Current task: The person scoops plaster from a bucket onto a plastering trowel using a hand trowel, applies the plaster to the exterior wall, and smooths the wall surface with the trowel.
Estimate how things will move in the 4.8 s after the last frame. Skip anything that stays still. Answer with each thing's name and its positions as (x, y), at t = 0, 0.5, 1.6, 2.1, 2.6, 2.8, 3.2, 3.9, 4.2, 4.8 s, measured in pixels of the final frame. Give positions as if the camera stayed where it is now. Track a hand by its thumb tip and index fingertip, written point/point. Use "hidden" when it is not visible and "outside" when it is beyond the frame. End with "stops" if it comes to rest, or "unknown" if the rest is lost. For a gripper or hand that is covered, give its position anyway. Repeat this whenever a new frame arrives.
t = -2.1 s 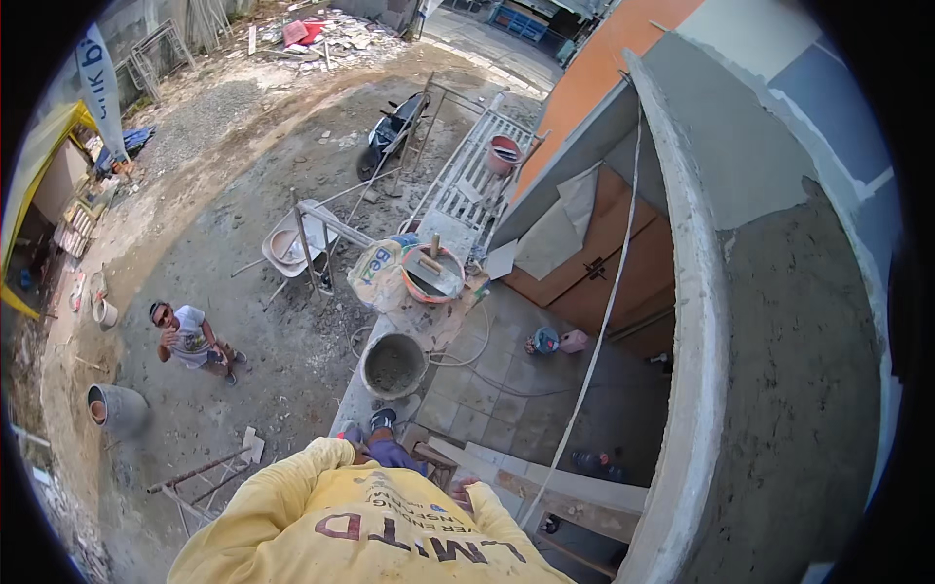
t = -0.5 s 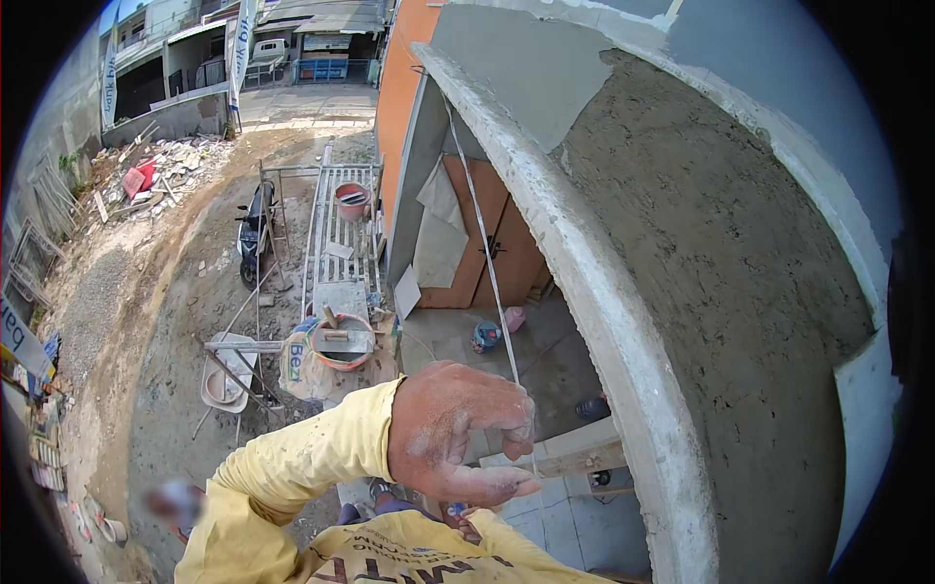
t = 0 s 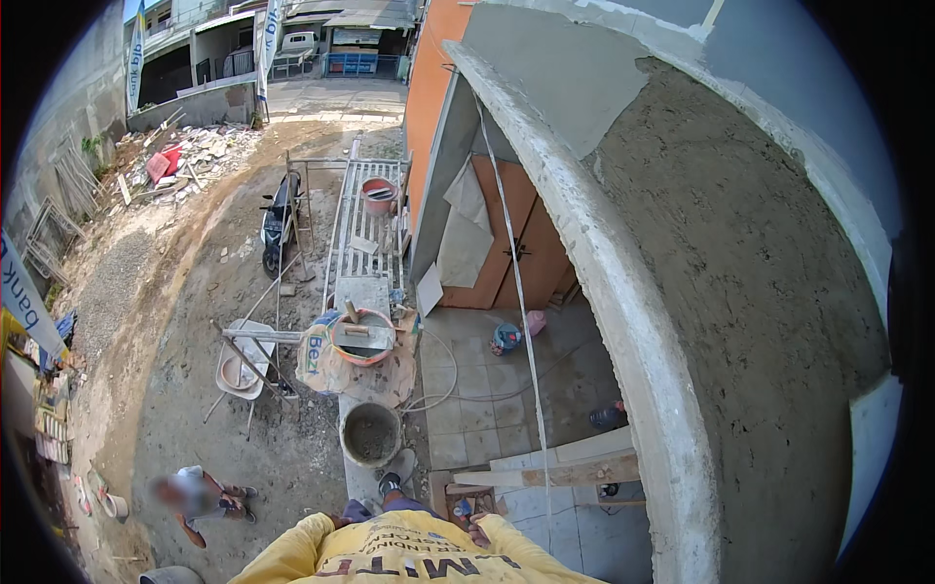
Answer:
pointed hand trowel with wooden handle: (352, 312) (352, 312) (352, 312) (352, 312) (352, 312) (346, 321) (355, 328) (352, 339) (351, 327) (363, 339)
rectangular steel plastering trowel: (361, 336) (361, 336) (361, 336) (361, 336) (361, 336) (361, 336) (368, 342) (414, 337) (430, 370) (422, 378)
left hand: (353, 522)/(341, 526) (357, 525)/(352, 525) (335, 443)/(324, 440) (339, 392)/(327, 381) (341, 321)/(334, 310) (337, 321)/(332, 311) (351, 328)/(339, 325) (345, 349)/(336, 352) (333, 338)/(326, 334) (357, 348)/(352, 349)
right hand: (474, 516)/(473, 518) (468, 508)/(465, 507) (456, 490)/(453, 492) (443, 506)/(441, 508) (403, 416)/(395, 419) (364, 379)/(362, 388) (356, 340)/(351, 355) (404, 350)/(410, 354) (421, 387)/(426, 388) (417, 395)/(420, 397)

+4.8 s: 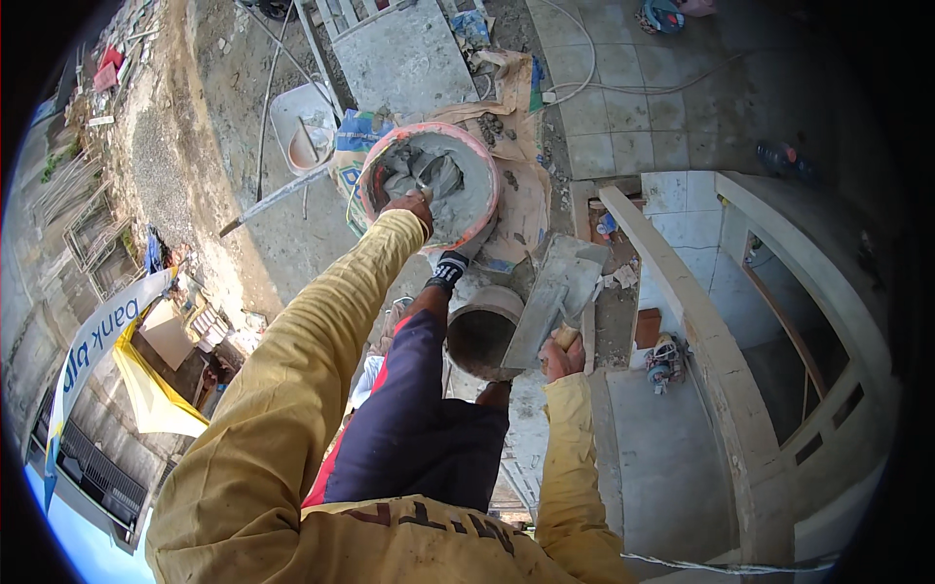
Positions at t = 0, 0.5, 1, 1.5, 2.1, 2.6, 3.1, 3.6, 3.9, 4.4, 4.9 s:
pointed hand trowel with wooden handle: (421, 181) (433, 196) (436, 210) (416, 230) (338, 397) hidden hidden hidden hidden hidden hidden
rectangular steel plastering trowel: (557, 304) (540, 308) (583, 353) (591, 370) (549, 533) hidden hidden hidden hidden hidden hidden
left hand: (414, 208)/(406, 203) (439, 233)/(432, 244) (434, 265)/(426, 254) (425, 280)/(418, 278) (360, 453)/(353, 409) unknown
right hand: (545, 342)/(551, 331) (543, 355)/(548, 339) (579, 394)/(587, 376) (589, 398)/(596, 386) (538, 532)/(543, 513) unknown

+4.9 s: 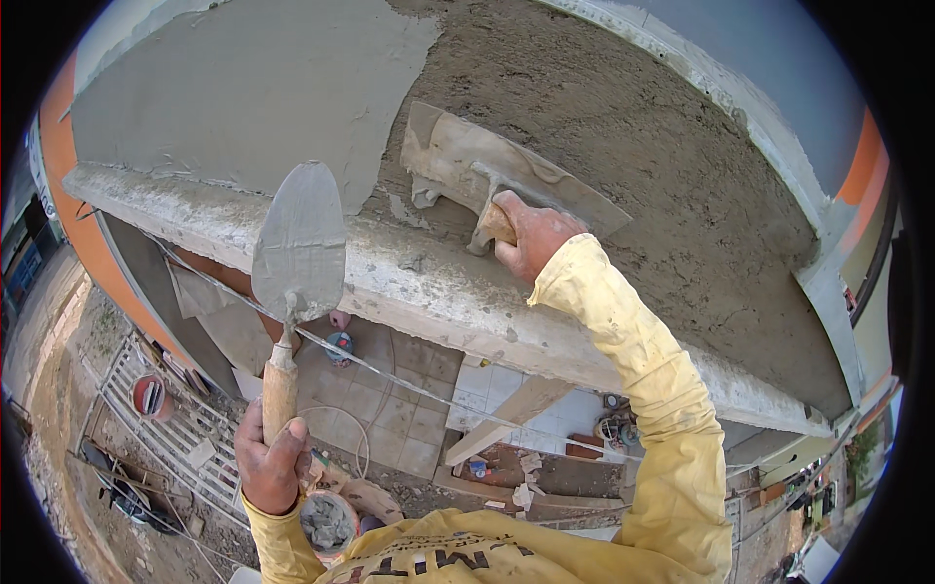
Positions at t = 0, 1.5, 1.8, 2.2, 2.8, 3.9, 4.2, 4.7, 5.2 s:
pointed hand trowel with wooden handle: (294, 285) (294, 299) (291, 322) (270, 331) (273, 341) (293, 331) (288, 350) (305, 345) (342, 346)
rectangular steel plastering trowel: (504, 175) (624, 189) (519, 227) (482, 184) (678, 72) (488, 194) (456, 142) (476, 6) (633, 82)
left hand: (299, 423)/(296, 400) (305, 428)/(298, 408) (302, 449)/(295, 423) (285, 448)/(280, 426) (288, 454)/(285, 436) (306, 451)/(299, 431) (306, 458)/(301, 443) (318, 460)/(312, 445) (347, 462)/(337, 443)
right hand: (507, 246)/(505, 209) (631, 270)/(638, 233) (533, 289)/(524, 255) (489, 252)/(481, 216) (618, 98)/(646, 77) (507, 260)/(500, 223) (461, 208)/(452, 169) (463, 58)/(477, 23) (600, 106)/(631, 94)

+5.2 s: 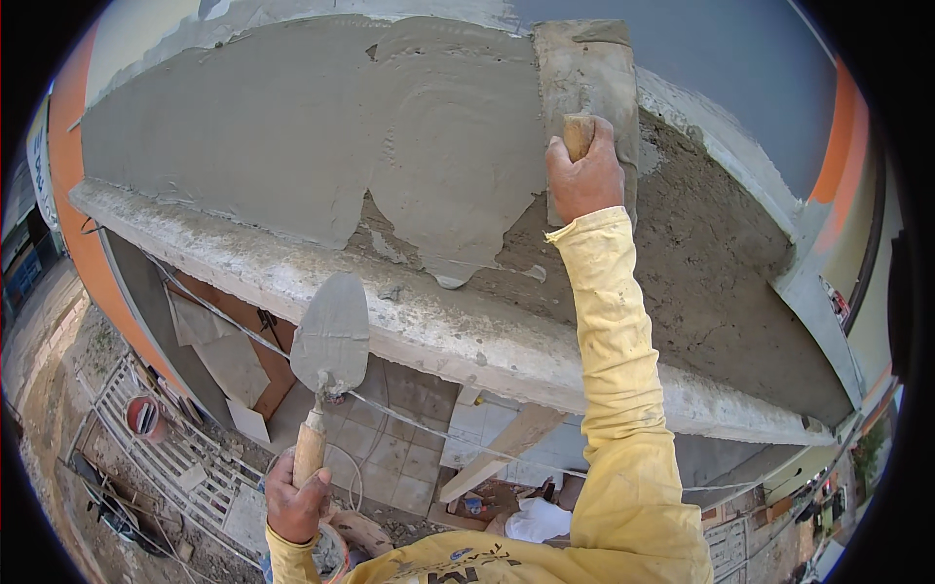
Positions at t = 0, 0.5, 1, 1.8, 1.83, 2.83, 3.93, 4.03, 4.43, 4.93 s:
pointed hand trowel with wooden handle: (324, 366) (301, 370) (283, 384) (287, 387) (287, 387) (274, 394) (260, 407) (263, 407) (277, 403) (271, 405)
rectangular steel plastering trowel: (587, 114) (568, 198) (468, 255) (554, 98) (528, 109) (485, 85) (451, 85) (502, 72) (442, 253) (440, 249)
left hand: (325, 474)/(318, 457) (310, 478)/(304, 459) (295, 481)/(291, 471) (302, 491)/(297, 476) (302, 491)/(296, 476) (295, 496)/(290, 479) (282, 503)/(279, 491) (284, 502)/(281, 490) stops
right hand: (557, 140)/(587, 125) (567, 258)/(589, 227) (477, 312)/(469, 279) (533, 149)/(551, 114) (521, 172)/(535, 135) (471, 138)/(480, 100) (444, 130)/(453, 92) (468, 113)/(482, 76) (464, 311)/(454, 276) (455, 306)/(449, 275)

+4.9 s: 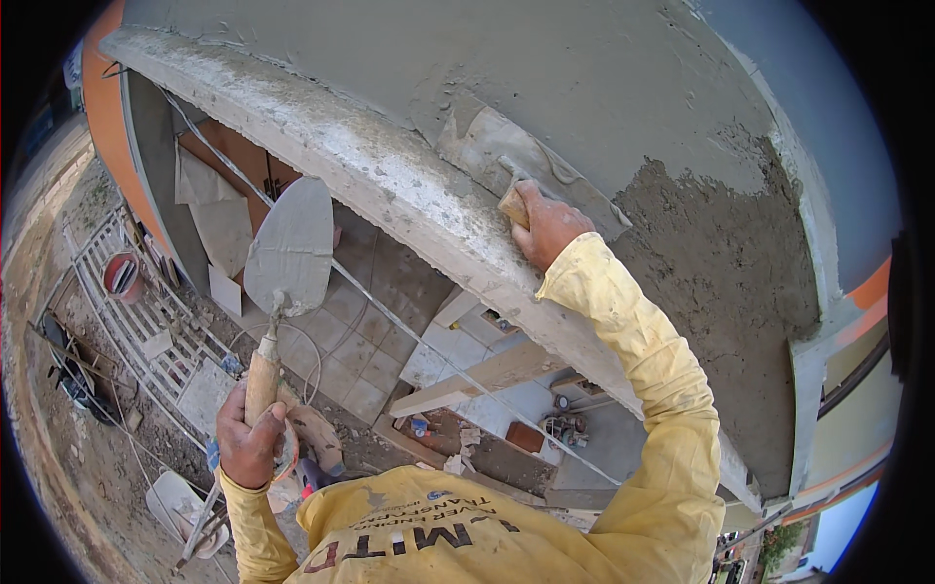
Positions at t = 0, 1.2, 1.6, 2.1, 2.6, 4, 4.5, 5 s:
pointed hand trowel with wooden handle: (282, 285) (291, 287) (313, 288) (326, 284) (316, 295) (289, 292) (272, 295) (328, 291)
rectangular steel plastering trowel: (526, 169) (610, 162) (575, 216) (654, 132) (675, 84) (460, 96) outside (744, 116)
left hand: (279, 408)/(274, 391) (283, 407)/(280, 389) (297, 405)/(295, 387) (307, 398)/(303, 382) (305, 410)/(299, 392) (284, 408)/(281, 388) (274, 414)/(271, 396) (314, 416)/(309, 396)
right hand: (521, 232)/(524, 199) (604, 233)/(616, 197) (564, 278)/(569, 245) (625, 184)/(642, 155) (649, 128)/(674, 103) (446, 149)/(448, 126) (542, 10)/outside (703, 119)/(731, 120)

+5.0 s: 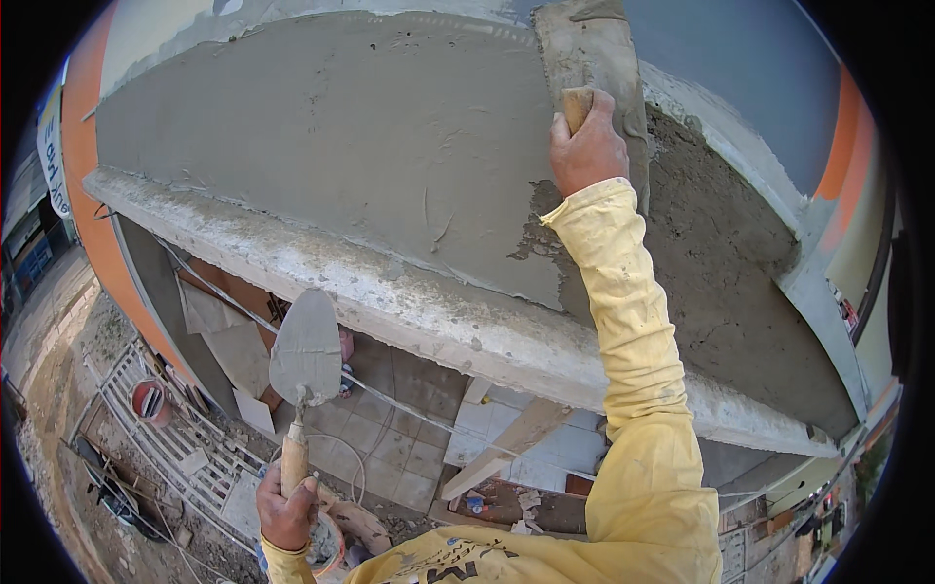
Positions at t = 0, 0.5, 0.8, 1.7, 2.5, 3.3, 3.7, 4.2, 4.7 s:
pointed hand trowel with wooden handle: (302, 381) (391, 358) (565, 407) (654, 441) (614, 289) (485, 325) (394, 336) (409, 334) (347, 339)
rectangular steel plastering trowel: (596, 91) (704, 237) (714, 374) (705, 404) (703, 344) (616, 259) (597, 205) (668, 156) (674, 214)
left hand: (309, 483)/(305, 469) (360, 475)/(368, 453) (485, 477)/(501, 476) (582, 464)/(583, 498) (562, 383)/(549, 367) (461, 434)/(446, 400) (392, 446)/(384, 427) (402, 450)/(389, 426) (348, 452)/(341, 426)
right hand: (558, 118)/(588, 102) (715, 275)/(711, 255) (731, 404)/(730, 381) (723, 439)/(708, 422) (678, 430)/(689, 406) (612, 304)/(620, 286) (600, 262)/(603, 229) (676, 180)/(681, 159) (674, 269)/(683, 250)

